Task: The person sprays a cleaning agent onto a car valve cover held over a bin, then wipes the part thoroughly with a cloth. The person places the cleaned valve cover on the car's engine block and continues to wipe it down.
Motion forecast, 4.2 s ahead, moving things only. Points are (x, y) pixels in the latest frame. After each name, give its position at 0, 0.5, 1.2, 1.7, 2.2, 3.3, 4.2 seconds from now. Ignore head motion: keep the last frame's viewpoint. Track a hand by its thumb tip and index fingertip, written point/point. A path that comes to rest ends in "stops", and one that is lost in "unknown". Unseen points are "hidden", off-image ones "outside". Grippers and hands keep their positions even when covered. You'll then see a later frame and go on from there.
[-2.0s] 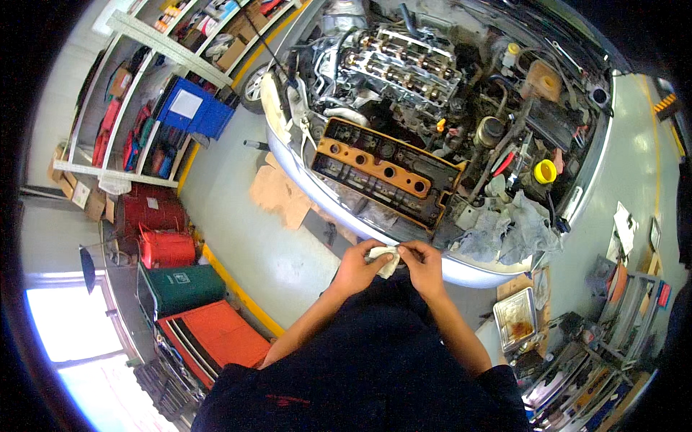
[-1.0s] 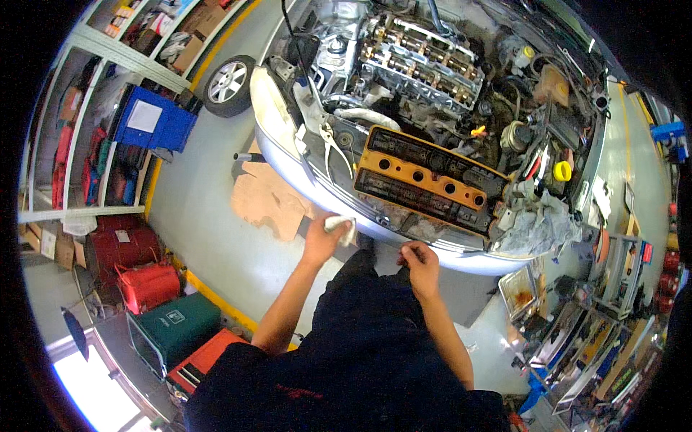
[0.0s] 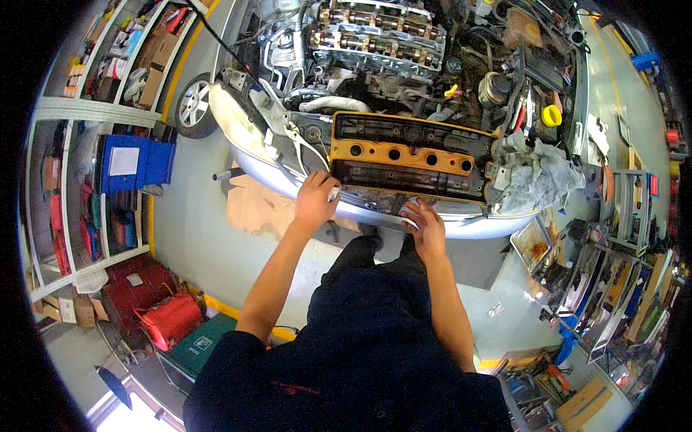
small white cloth: (334, 193) (331, 191) (350, 193) (333, 190) (389, 199) (464, 213) (466, 228)
left hand: (336, 195)/(337, 186) (334, 193)/(335, 184) (344, 196)/(351, 186) (332, 193)/(336, 184) (388, 202)/(392, 192) (463, 213)/(473, 202) (464, 230)/(476, 215)
right hand: (423, 206)/(417, 200) (427, 203)/(422, 197) (428, 202)/(424, 197) (428, 202)/(423, 196) (464, 228)/(456, 221) (479, 216)/(469, 213) (469, 217)/(463, 208)

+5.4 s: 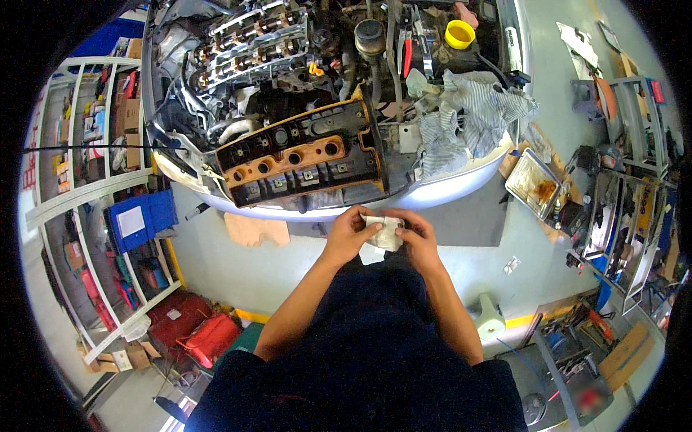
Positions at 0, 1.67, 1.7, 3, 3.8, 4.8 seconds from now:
small white cloth: (384, 232) (410, 165) (407, 154) (388, 98) (454, 161) (460, 133)
left hand: (379, 226)/(375, 217) (335, 175)/(332, 159) (332, 157)/(330, 144) (356, 113)/(356, 108) (360, 196)/(359, 177) (381, 240)/(403, 226)
right hand: (397, 232)/(388, 215) (411, 161)/(415, 149) (409, 149)/(412, 137) (386, 91)/(397, 93) (463, 153)/(464, 159) (395, 265)/(405, 226)

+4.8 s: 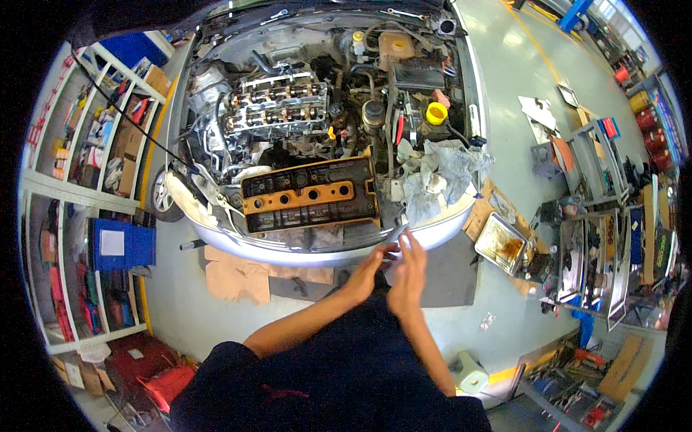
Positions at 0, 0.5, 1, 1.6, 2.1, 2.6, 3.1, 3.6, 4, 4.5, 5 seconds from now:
left hand: (382, 253)/(397, 247) (444, 362)/(471, 339) (511, 291)/(515, 307) (568, 284)/(573, 267) (579, 150)/(574, 154) (561, 71)/(568, 85) (578, 53)/(576, 59) (569, 54)/(569, 52) (529, 42)/(523, 39) (582, 66)/(581, 68) (568, 52)/(566, 51)
right hand: (397, 263)/(402, 238) (469, 309)/(443, 289) (500, 330)/(524, 306) (563, 264)/(558, 250) (603, 166)/(588, 150) (568, 73)/(567, 64) (577, 63)/(570, 63) (580, 55)/(571, 49) (589, 64)/(585, 62) (605, 102)/(602, 102) (591, 128)/(587, 131)

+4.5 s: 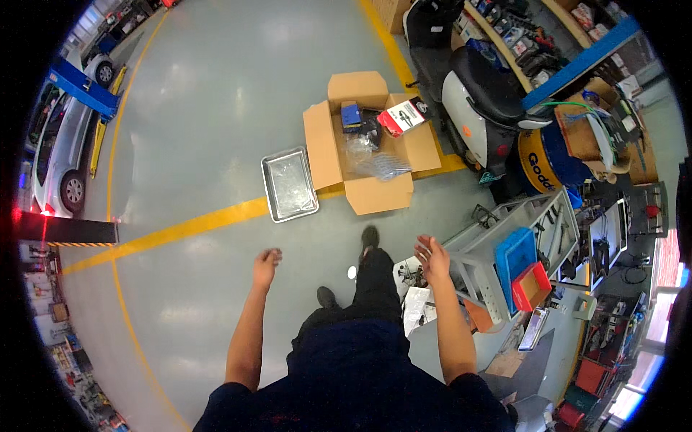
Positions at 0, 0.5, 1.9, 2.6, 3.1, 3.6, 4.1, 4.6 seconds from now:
flat plastic bag with blue print: (382, 167) (383, 171) (327, 166) stops
clear plastic bag with white label and black seals: hidden hidden (386, 171) (388, 143) (403, 147) (408, 132) (394, 156) (394, 151)
left hand: (274, 251)/(280, 253) (284, 334)/(285, 338) (289, 253)/(289, 257) (372, 147)/(365, 145) (383, 134)/(385, 128) (388, 150)/(380, 137) (366, 157)/(365, 153) (376, 145)/(371, 132)
right hand: (431, 239)/(424, 239) (388, 182)/(394, 192) (394, 186)/(396, 183) (389, 162)/(389, 157) (399, 178)/(414, 172) (400, 144)/(400, 152) (381, 158)/(378, 171) (404, 159)/(400, 171)

